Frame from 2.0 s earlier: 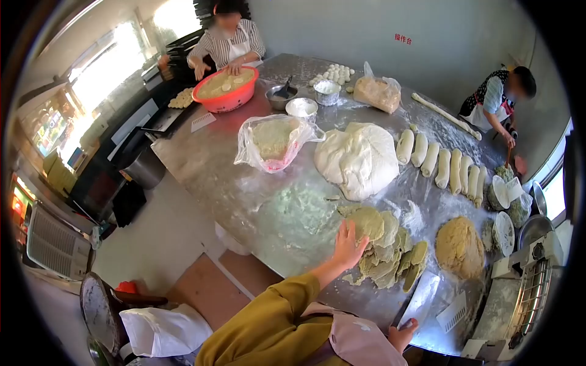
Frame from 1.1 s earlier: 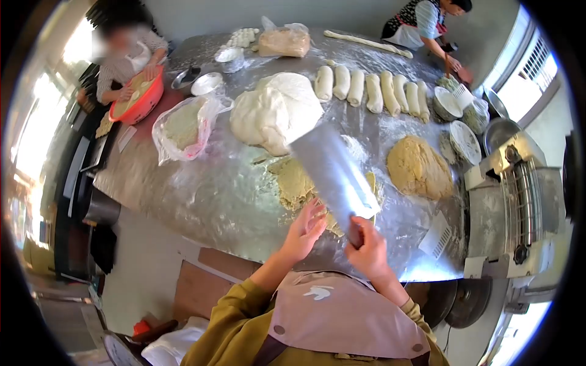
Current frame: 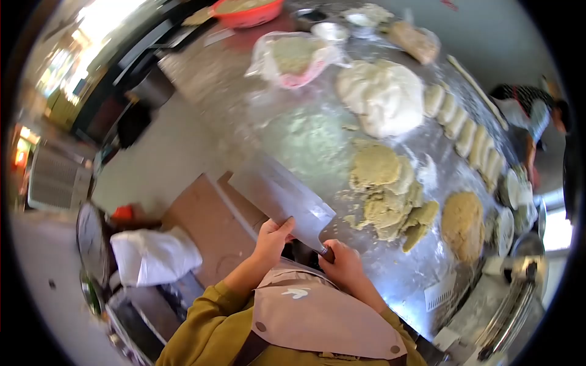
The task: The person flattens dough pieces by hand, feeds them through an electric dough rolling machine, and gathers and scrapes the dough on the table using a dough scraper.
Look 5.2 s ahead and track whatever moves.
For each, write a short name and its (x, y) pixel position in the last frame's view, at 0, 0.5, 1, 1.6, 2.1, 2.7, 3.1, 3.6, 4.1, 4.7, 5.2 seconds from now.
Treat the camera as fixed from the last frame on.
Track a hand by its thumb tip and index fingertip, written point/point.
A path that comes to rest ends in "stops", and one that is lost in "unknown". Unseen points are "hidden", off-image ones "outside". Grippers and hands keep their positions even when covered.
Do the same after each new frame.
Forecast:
steel cleaver: (284, 199) (174, 221) (221, 163) (250, 142) (258, 139) hidden hidden hidden hidden hidden hidden
left hand: (291, 218)/(297, 214) (176, 236)/(184, 231) (142, 234)/(146, 232) (198, 219)/(204, 220) (203, 214)/(209, 216) (193, 204)/(196, 206) (192, 196)/(194, 196) (246, 137)/(245, 115) (295, 193)/(320, 155) (360, 200)/(355, 171) (362, 197)/(361, 170)
right hand: (321, 256)/(327, 245) (214, 247)/(215, 240) (218, 197)/(225, 200) (249, 166)/(250, 169) (253, 168)/(254, 170) (297, 180)/(297, 183) (279, 200)/(282, 202) (287, 241)/(294, 244) (348, 219)/(352, 225) (421, 295)/(425, 299) (432, 288)/(446, 304)

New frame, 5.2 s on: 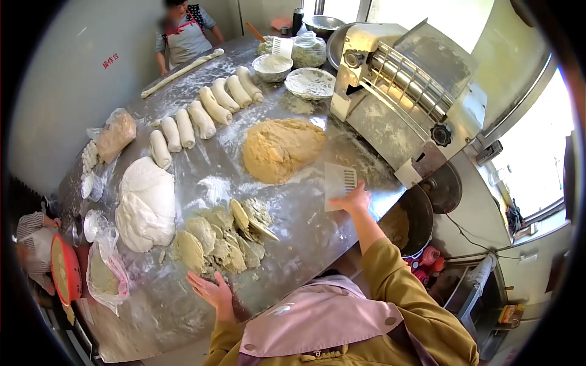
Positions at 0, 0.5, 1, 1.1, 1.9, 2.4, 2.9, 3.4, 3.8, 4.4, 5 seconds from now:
white slotted dough scraper: (341, 186) (347, 147) (338, 146) (330, 139) (265, 137) (299, 107) (285, 154) (332, 135) (279, 120) (271, 126) (277, 109)
yellow dough mound: (282, 149) (282, 149) (282, 146) (280, 147) (270, 145) (271, 144) (271, 149) (272, 149) (265, 154) stops
left hand: (214, 275)/(188, 273) (259, 219)/(232, 207) (329, 131)/(313, 111) (327, 132)/(310, 114) (245, 136)/(247, 137) (293, 148)/(266, 135) (277, 138)/(269, 125) (283, 136)/(260, 121) (291, 147)/(273, 125) (295, 157)/(270, 135) (277, 169)/(244, 155)
right hand: (334, 202)/(361, 180) (348, 151)/(349, 151) (342, 145)/(342, 145) (332, 138)/(332, 137) (267, 157)/(270, 140) (313, 117)/(313, 113) (285, 174)/(286, 166) (338, 133)/(338, 133) (291, 132)/(290, 131) (283, 135)/(282, 137) (287, 109)/(285, 108)

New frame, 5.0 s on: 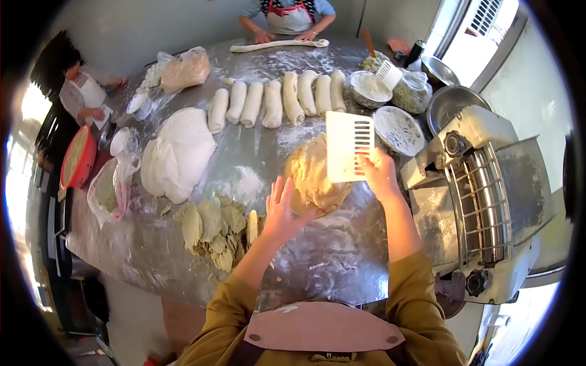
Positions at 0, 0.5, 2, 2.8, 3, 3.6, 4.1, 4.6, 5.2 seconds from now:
white slotted dough scraper: (349, 146) (249, 160) (234, 173) stops
clump of green dough slices: hidden (269, 236) (269, 236) (269, 236) (269, 236) (269, 236) (268, 229) (268, 240) (294, 255)
left hand: (312, 213)/(288, 179) (214, 265)/(193, 243) (383, 305)/(391, 286) (321, 295)/(321, 276) (286, 287)/(281, 270) (272, 279)/(265, 264) (267, 243)/(244, 225) (252, 252)/(243, 231) (250, 265)/(241, 246)
right hand: (358, 158)/(357, 155) (249, 167)/(247, 167) (477, 273)/(467, 262) (430, 300)/(427, 294) (340, 300)/(343, 285) (368, 244)/(378, 233) (273, 232)/(275, 216) (265, 248)/(276, 229) (293, 266)/(308, 241)

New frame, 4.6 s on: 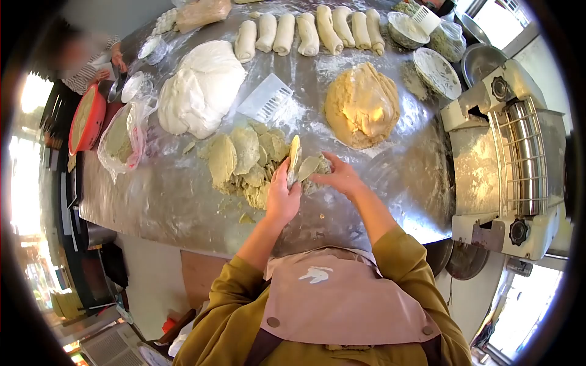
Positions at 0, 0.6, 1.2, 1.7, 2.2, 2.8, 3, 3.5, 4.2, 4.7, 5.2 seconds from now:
clump of green dough slices: (314, 169) (350, 182) hidden (550, 156) (545, 152) (545, 153) (543, 150) (539, 147) (536, 145) stops
long green dough slices: (294, 160) (295, 167) (297, 171) stops
left hand: (297, 183)/(287, 159) (296, 199)/(288, 175) (343, 203)/(334, 177) (386, 201)/(382, 175) (371, 205)/(371, 182) (371, 201)/(370, 180) (377, 201)/(378, 182) (378, 195)/(379, 177) (387, 195)/(389, 179) (387, 197)/(388, 181) (378, 210)/(380, 194)
right hand: (313, 177)/(322, 158) (353, 195)/(364, 168) unknown

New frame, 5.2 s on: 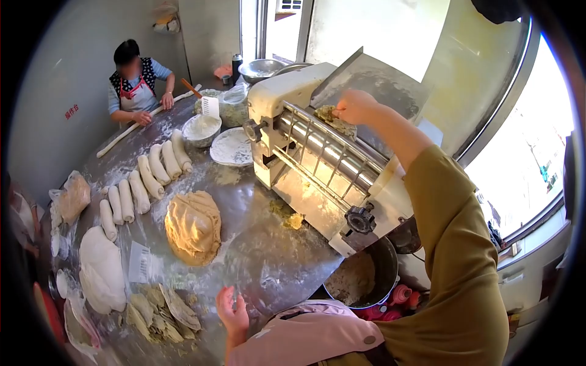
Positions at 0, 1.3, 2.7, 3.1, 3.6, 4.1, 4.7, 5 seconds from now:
clump of green dough slices: (335, 120) (344, 128) (299, 212) stops
long green dough slices: (180, 307) (180, 307) (180, 307) (180, 307) (180, 307) (181, 303) (193, 297) (246, 222)
left hand: (239, 299)/(231, 288) (216, 295)/(207, 284) (231, 290)/(223, 279) (205, 308)/(196, 300) (142, 327)/(129, 330) (138, 313)/(131, 309) (145, 318)/(138, 314) (146, 319)/(139, 316)
right hand: (334, 113)/(346, 116) (328, 102)/(334, 111) (342, 123)/(342, 123) (355, 100)/(348, 76) (167, 317)/(174, 283) (182, 304)/(181, 288) (195, 299)/(200, 291) (264, 228)/(266, 203)

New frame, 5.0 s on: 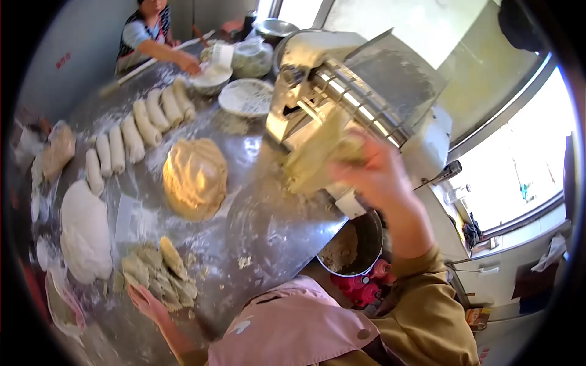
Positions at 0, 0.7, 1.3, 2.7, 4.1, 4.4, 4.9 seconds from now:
long green dough slices: (319, 156) (383, 75) (381, 81) hidden hidden hidden hidden
oval green dough slices: (173, 258) (173, 258) (173, 258) (168, 251) (392, 91) (390, 99) hidden
left hand: (139, 287)/(129, 284) (140, 286)/(129, 287) (139, 286)/(129, 290) (152, 292)/(131, 290) (175, 266)/(151, 267) (183, 263)/(160, 263) (158, 294)/(137, 300)
right hand: (332, 165)/(331, 141) (384, 88)/(387, 80) (384, 72)/(388, 66) (169, 269)/(176, 239) (398, 82)/(399, 86) (393, 86)/(398, 85) (298, 242)/(280, 214)

